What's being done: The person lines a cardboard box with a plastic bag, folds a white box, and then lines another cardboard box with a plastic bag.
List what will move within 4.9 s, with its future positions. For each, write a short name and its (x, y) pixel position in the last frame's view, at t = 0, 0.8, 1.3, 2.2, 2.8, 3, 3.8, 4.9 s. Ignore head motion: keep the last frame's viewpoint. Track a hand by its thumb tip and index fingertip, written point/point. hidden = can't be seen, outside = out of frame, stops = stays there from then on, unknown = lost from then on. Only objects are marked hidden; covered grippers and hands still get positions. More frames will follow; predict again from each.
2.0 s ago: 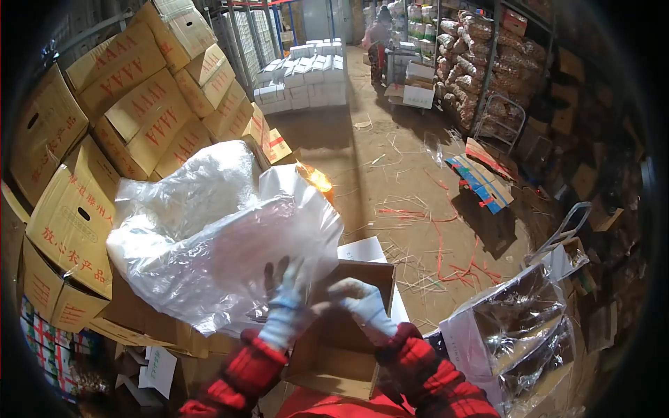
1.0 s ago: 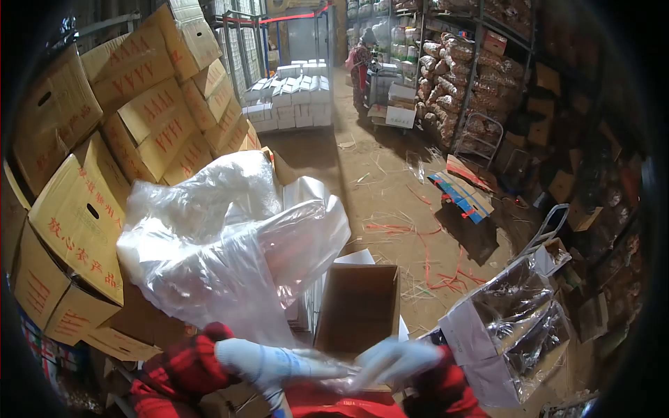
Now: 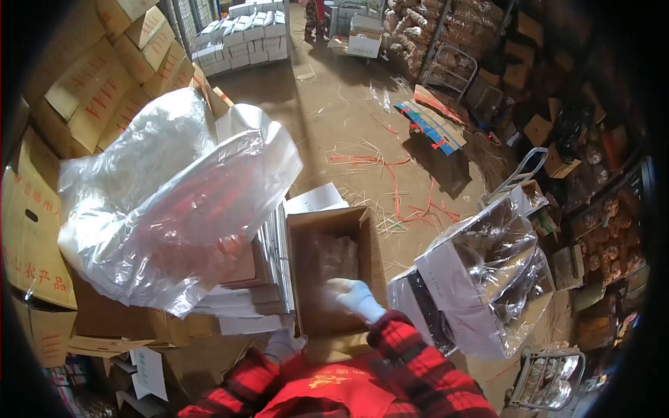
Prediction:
clear plastic bag: (329, 272) (363, 312) (335, 303) (323, 298) (317, 295) (319, 296) (307, 290) (310, 293)
left hand: (303, 333)/(287, 312) (346, 293)/(352, 287) (321, 304)/(319, 299) (340, 317)/(341, 311) (326, 305)/(329, 301) (322, 301)/(324, 296) (322, 305)/(322, 298) (311, 293)/(314, 289)
right hand: (331, 292)/(330, 286) (414, 299)/(376, 297) (361, 299)/(357, 300) (347, 307)/(350, 290) (343, 305)/(343, 300) (344, 303)/(342, 301) (330, 305)/(334, 297) (332, 302)/(339, 294)

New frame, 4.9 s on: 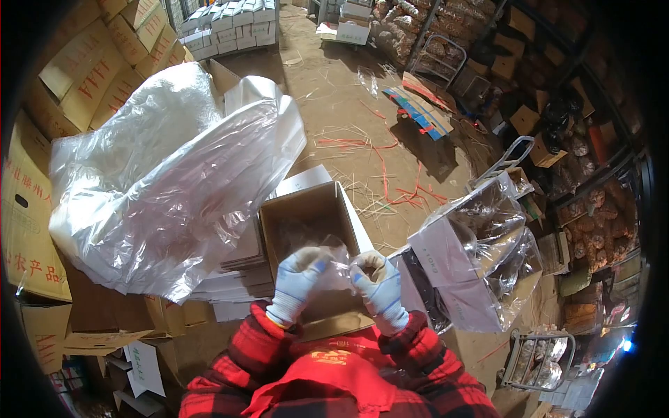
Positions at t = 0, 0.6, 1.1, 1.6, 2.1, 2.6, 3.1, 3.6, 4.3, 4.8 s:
open cardboard box with white outside: (314, 254) (314, 254) (314, 254) (314, 254) (314, 254) (314, 254) (314, 254) (314, 254) (339, 241) (339, 248)
clear plastic bag: (326, 261) (325, 268) (318, 262) (313, 260) (342, 281) (364, 238) (348, 234) (346, 258) (332, 241) (335, 247)
left hand: (328, 261)/(330, 257) (303, 253)/(304, 251) (275, 251)/(285, 250) (241, 255)/(242, 245) (303, 280)/(304, 273) (317, 191)/(316, 188) (303, 219)/(308, 220) (290, 282)/(282, 281) (317, 279)/(315, 277) (302, 232)/(300, 231)
right hand: (349, 268)/(354, 261) (352, 270)/(356, 267) (361, 266)/(364, 263) (391, 247)/(388, 237) (395, 281)/(390, 278) (424, 212)/(418, 215) (404, 252)/(395, 252) (414, 302)/(411, 302) (388, 281)/(383, 281) (380, 222)/(377, 225)

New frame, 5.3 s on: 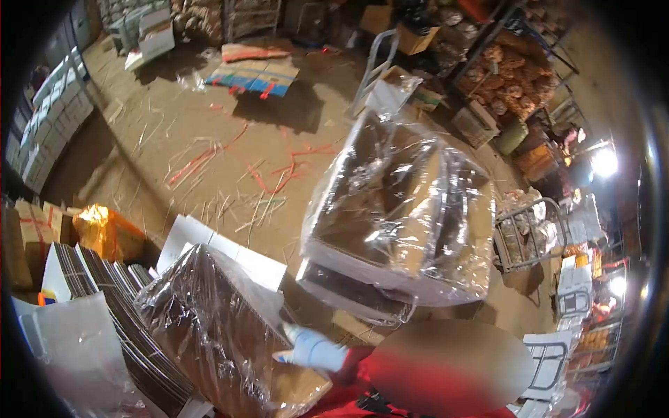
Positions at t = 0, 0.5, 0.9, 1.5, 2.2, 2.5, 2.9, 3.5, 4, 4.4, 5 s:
open cardboard box with white outside: (230, 334) (343, 316) (478, 191) (423, 213) stops
clear plastic bag: (228, 329) (313, 277) (477, 171) (440, 179) stops
left hand: (227, 352)/(227, 349) (225, 402)/(227, 392) (248, 413)/(250, 407) outside outside outside outside outside outside outside outside
right hand: (282, 340)/(286, 323) (560, 342)/(563, 320) (593, 189)/(593, 166) outside outside outside outside outside outside outside outside

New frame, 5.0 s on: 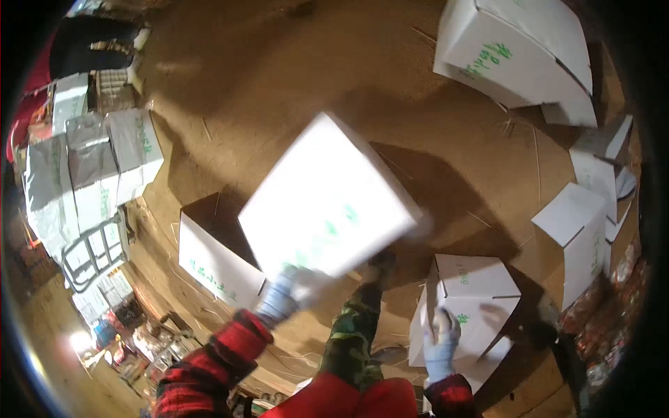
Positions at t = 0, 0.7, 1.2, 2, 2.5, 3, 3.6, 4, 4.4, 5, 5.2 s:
white cardboard box with brown inside: (327, 204) (429, 279) (488, 393) outside outside outside outside stops
white cardboard box with green print: (222, 251) (227, 252) (261, 299) (486, 405) stops
left hand: (313, 291)/(304, 269) (246, 283)/(245, 281) (255, 368)/(245, 360) unknown
right hand: (428, 328)/(438, 310) (439, 347)/(437, 340) outside outside outside outside outside outside outside outside outside

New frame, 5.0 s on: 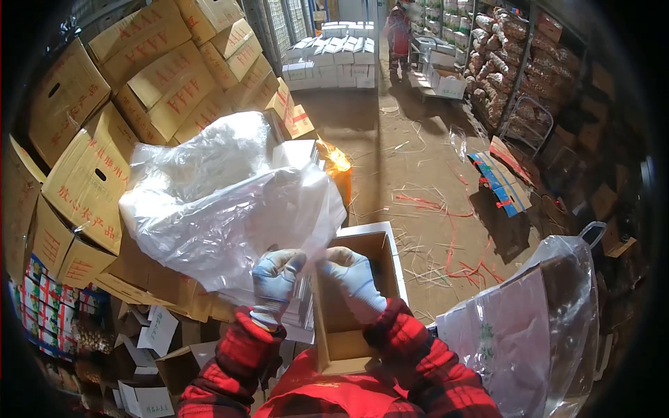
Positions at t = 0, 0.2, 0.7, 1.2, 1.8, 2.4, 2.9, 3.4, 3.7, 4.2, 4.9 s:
clear plastic bag: (267, 225) (262, 227) (240, 242) (248, 289) (350, 330) (340, 335) (356, 345) (335, 338) (326, 329) (326, 332) (322, 334)
left hand: (300, 258)/(296, 254) (256, 250)/(260, 250) (256, 303)/(252, 293) (197, 305)/(208, 289) (332, 329)/(332, 320) (314, 344)/(318, 320) (351, 335)/(355, 336) (318, 325)/(315, 314) (330, 352)/(329, 340) (317, 338)/(321, 334) (305, 330)/(298, 318)
right hand: (321, 264)/(324, 254) (340, 243)/(340, 242) (293, 258)/(290, 253) (297, 312)/(280, 302) (374, 366)/(373, 359) (357, 343)/(359, 337) (414, 355)/(410, 336) (363, 340)/(364, 336) (342, 339)/(342, 339) (331, 347)/(335, 342) (322, 346)/(325, 341)

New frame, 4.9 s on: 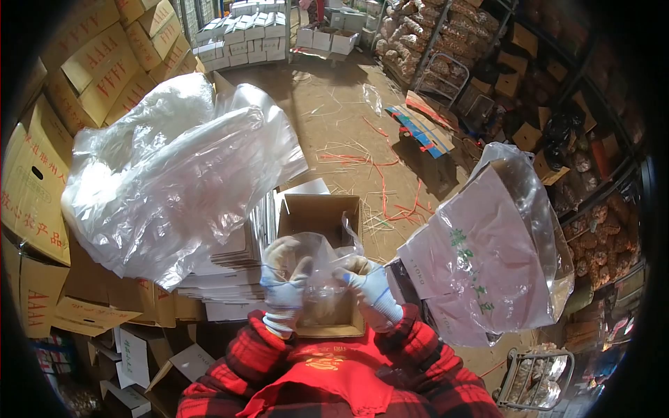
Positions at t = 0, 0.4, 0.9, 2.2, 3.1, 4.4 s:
clear plastic bag: (322, 268) (319, 266) (316, 262) (304, 255) (309, 259) (320, 247)
left hand: (312, 260)/(301, 249) (322, 272)/(322, 271) (298, 259)/(301, 257) (312, 276)/(309, 269) (299, 263)/(302, 258) (263, 250)/(265, 242)
right hand: (335, 271)/(333, 267) (338, 263)/(337, 266) (334, 268)/(330, 261) (320, 267)/(320, 272) (323, 273)/(325, 268) (340, 252)/(340, 246)

